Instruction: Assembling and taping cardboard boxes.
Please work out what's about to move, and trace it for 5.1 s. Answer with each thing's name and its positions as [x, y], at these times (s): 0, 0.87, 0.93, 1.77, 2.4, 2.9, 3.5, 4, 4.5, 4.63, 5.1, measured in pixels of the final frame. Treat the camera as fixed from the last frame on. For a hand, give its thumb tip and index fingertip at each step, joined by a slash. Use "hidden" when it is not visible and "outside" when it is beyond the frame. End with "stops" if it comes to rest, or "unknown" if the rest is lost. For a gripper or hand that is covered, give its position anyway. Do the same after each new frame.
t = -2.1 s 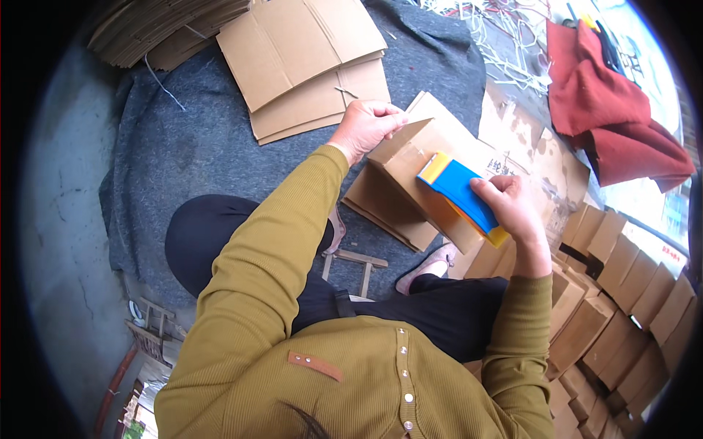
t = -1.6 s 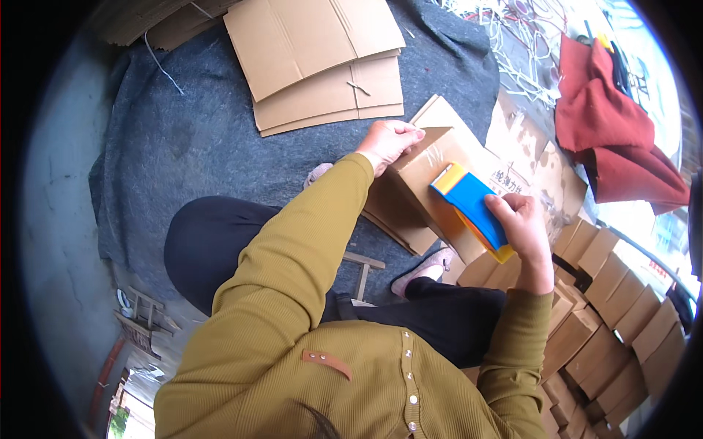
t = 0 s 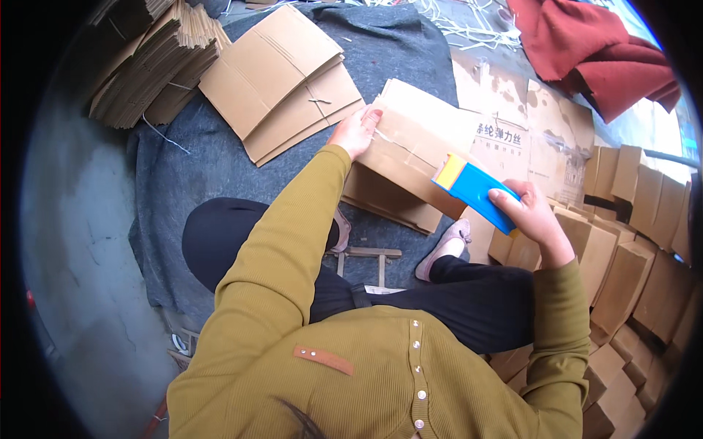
blue and orange tape dispenser: [477, 193] [468, 169] [470, 170] [487, 168] [452, 156] [482, 150] [433, 151] [483, 202] [459, 204] [456, 195] [466, 168]
brown cardboard box: [412, 159] [349, 142] [352, 142] [384, 148] [338, 150] [319, 151] [309, 165] [378, 158] [390, 159] [389, 154] [369, 127]
left hand: [378, 111]/[370, 108] [286, 110]/[288, 115] [287, 112]/[287, 117] [337, 118]/[329, 96] [410, 148]/[405, 117] [394, 141]/[378, 106] [370, 140]/[362, 114] [444, 155]/[432, 128] [368, 145]/[334, 123] [340, 138]/[314, 132] [296, 96]/[304, 107]
right hand: [492, 193]/[496, 203] [485, 171]/[483, 173] [484, 169]/[483, 172] [500, 165]/[509, 168] [459, 151]/[473, 149] [492, 146]/[503, 150] [385, 152]/[386, 145] [448, 185]/[455, 187] [434, 167]/[451, 177] [431, 158]/[448, 169] [440, 130]/[446, 132]

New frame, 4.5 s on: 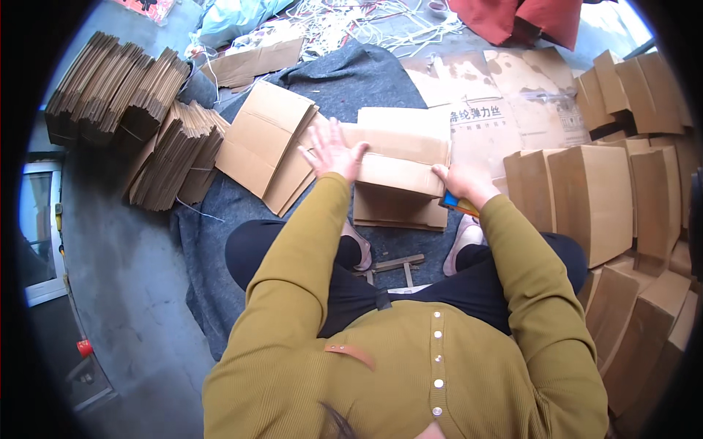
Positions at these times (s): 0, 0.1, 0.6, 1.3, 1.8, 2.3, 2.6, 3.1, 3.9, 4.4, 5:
blue and orange tape dispenser: [459, 204] [456, 195] [466, 168] [534, 218] [514, 251] [528, 212] [382, 139] [352, 150] [330, 220] [356, 218] [345, 203]
brown cardboard box: [390, 159] [389, 154] [369, 127] [478, 110] [501, 135] [483, 144] stops
brown cardboard box: [401, 204] [401, 204] [401, 204] [401, 204] [401, 204] [401, 204] [320, 223] [324, 221] [306, 217] [328, 220] [297, 229]
left hand: [368, 145]/[334, 123] [340, 138]/[315, 132] [296, 96]/[304, 107] [392, 81]/[387, 61] [436, 128]/[429, 119] [368, 159]/[362, 153] [311, 253]/[304, 254] [326, 267]/[301, 268] [331, 264]/[315, 251] [337, 235]/[331, 231] [287, 279]/[272, 255]
right hand: [434, 167]/[451, 177] [431, 159]/[448, 169] [440, 130]/[446, 133] [545, 185]/[553, 178] [531, 244]/[529, 241] [569, 224]/[550, 196] [411, 114]/[399, 103] [359, 129]/[361, 119] [305, 225]/[328, 219] [328, 226]/[349, 217] [320, 193]/[326, 186]

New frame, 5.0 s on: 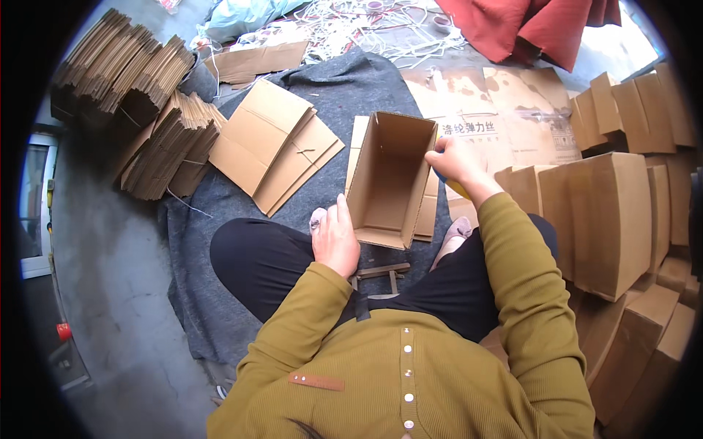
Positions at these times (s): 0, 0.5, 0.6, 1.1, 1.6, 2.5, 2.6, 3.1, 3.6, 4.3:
blue and orange tape dispenser: [450, 181] [446, 182] [446, 182] [451, 183] [444, 181] [450, 172] [456, 176] [465, 102] [457, 142] [438, 141]
brown cardboard box: [391, 181] [394, 175] [394, 173] [404, 173] [393, 173] [392, 178] [394, 179] [412, 175] [375, 150] [393, 172]
left hand: [349, 224]/[347, 191] [383, 204]/[380, 189] [389, 196]/[384, 188] [393, 161]/[407, 131] [401, 169]/[362, 130] [406, 197]/[392, 160] [403, 198]/[395, 160] [397, 202]/[404, 167] [412, 108]/[429, 124] [369, 129]/[373, 135]
right hand: [432, 156]/[438, 152] [425, 154]/[434, 153] [424, 154]/[434, 153] [429, 154]/[437, 154] [421, 151]/[434, 155] [408, 170]/[429, 161] [410, 171]/[431, 162] [468, 105]/[468, 83] [468, 148]/[470, 119] [446, 140]/[448, 130]

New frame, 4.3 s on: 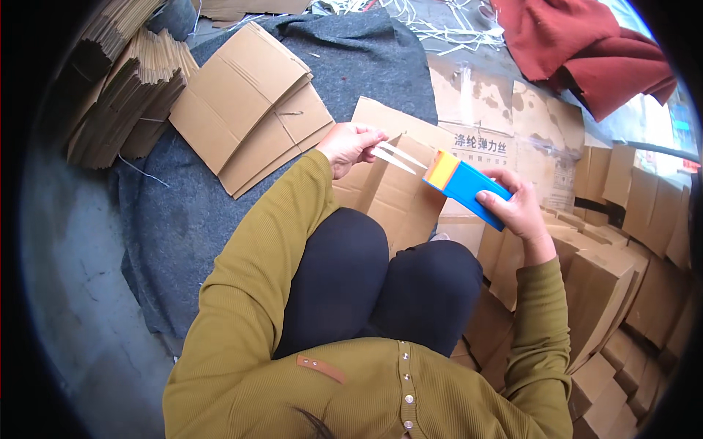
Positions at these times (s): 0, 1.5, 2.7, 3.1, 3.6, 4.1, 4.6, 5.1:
blue and orange tape dispenser: [469, 189] [482, 200] [459, 191] [538, 243] [490, 297] [447, 298] [450, 277] [444, 265]
brown cardboard box: [401, 198] [402, 202] [400, 197] [404, 220] [404, 220] [404, 220] [404, 220] [395, 207]
left hand: [383, 133]/[386, 141] [436, 152]/[423, 155] [433, 141]/[423, 116] [507, 190]/[507, 208] [446, 351]/[458, 324] [408, 271]/[415, 270] [338, 211]/[338, 216] [353, 208]/[353, 210]
right hand: [480, 196]/[483, 176] [495, 203]/[503, 207] [452, 185]/[461, 189] [563, 261]/[555, 232] [511, 308]/[501, 276] [465, 310]/[463, 294] [463, 284]/[467, 280] [458, 270]/[458, 267]

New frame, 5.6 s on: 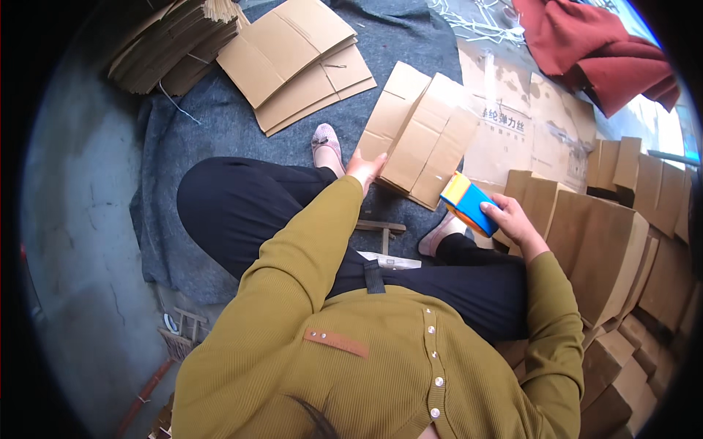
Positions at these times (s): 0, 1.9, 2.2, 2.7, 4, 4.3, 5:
blue and orange tape dispenser: [470, 205] [488, 216] [512, 232] [504, 228] [421, 243] [408, 230] [514, 204]
brown cardboard box: [428, 140] [444, 142] [443, 140] [444, 142] [437, 137] [442, 135] [436, 150]
left hand: [387, 154]/[374, 150] [418, 203]/[423, 202] [418, 201]/[424, 201] [420, 203]/[423, 203] [419, 199]/[422, 198] [447, 183]/[450, 174] [396, 113]/[383, 118]
right hand: [487, 206]/[484, 208] [492, 214]/[500, 216] [520, 231]/[526, 238] [510, 223]/[519, 231] [410, 227]/[424, 225] [404, 226]/[414, 219] [503, 193]/[517, 194]

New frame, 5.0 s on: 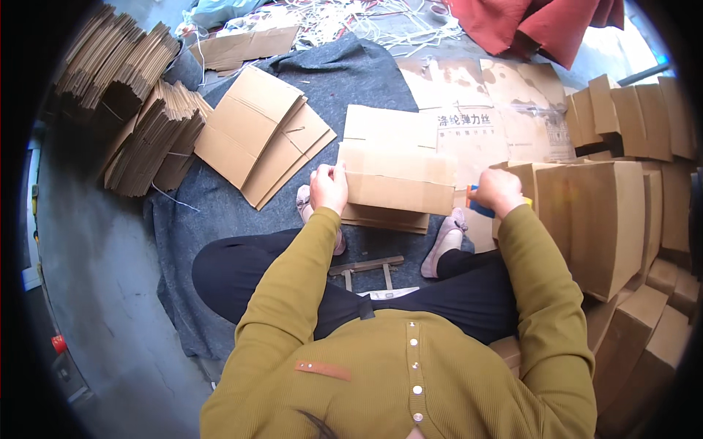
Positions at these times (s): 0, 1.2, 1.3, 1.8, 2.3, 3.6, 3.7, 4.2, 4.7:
blue and orange tape dispenser: [487, 201] [443, 201] [428, 183] [399, 171] [401, 173] [413, 173] [421, 177] [471, 188] [466, 186]
left hand: [343, 164]/[336, 171] [343, 164]/[345, 170] [334, 152]/[334, 158] [330, 154]/[331, 161] [354, 160]/[356, 161] [358, 162]/[341, 161] [357, 163]/[344, 161] [355, 163]/[343, 163] [390, 191]/[359, 159]
right hand: [471, 196]/[487, 190] [459, 195]/[462, 200] [434, 171]/[448, 182] [384, 155]/[414, 153] [388, 158]/[418, 159] [410, 162]/[432, 162] [425, 171]/[442, 174] [475, 183]/[488, 183] [468, 178]/[483, 178]

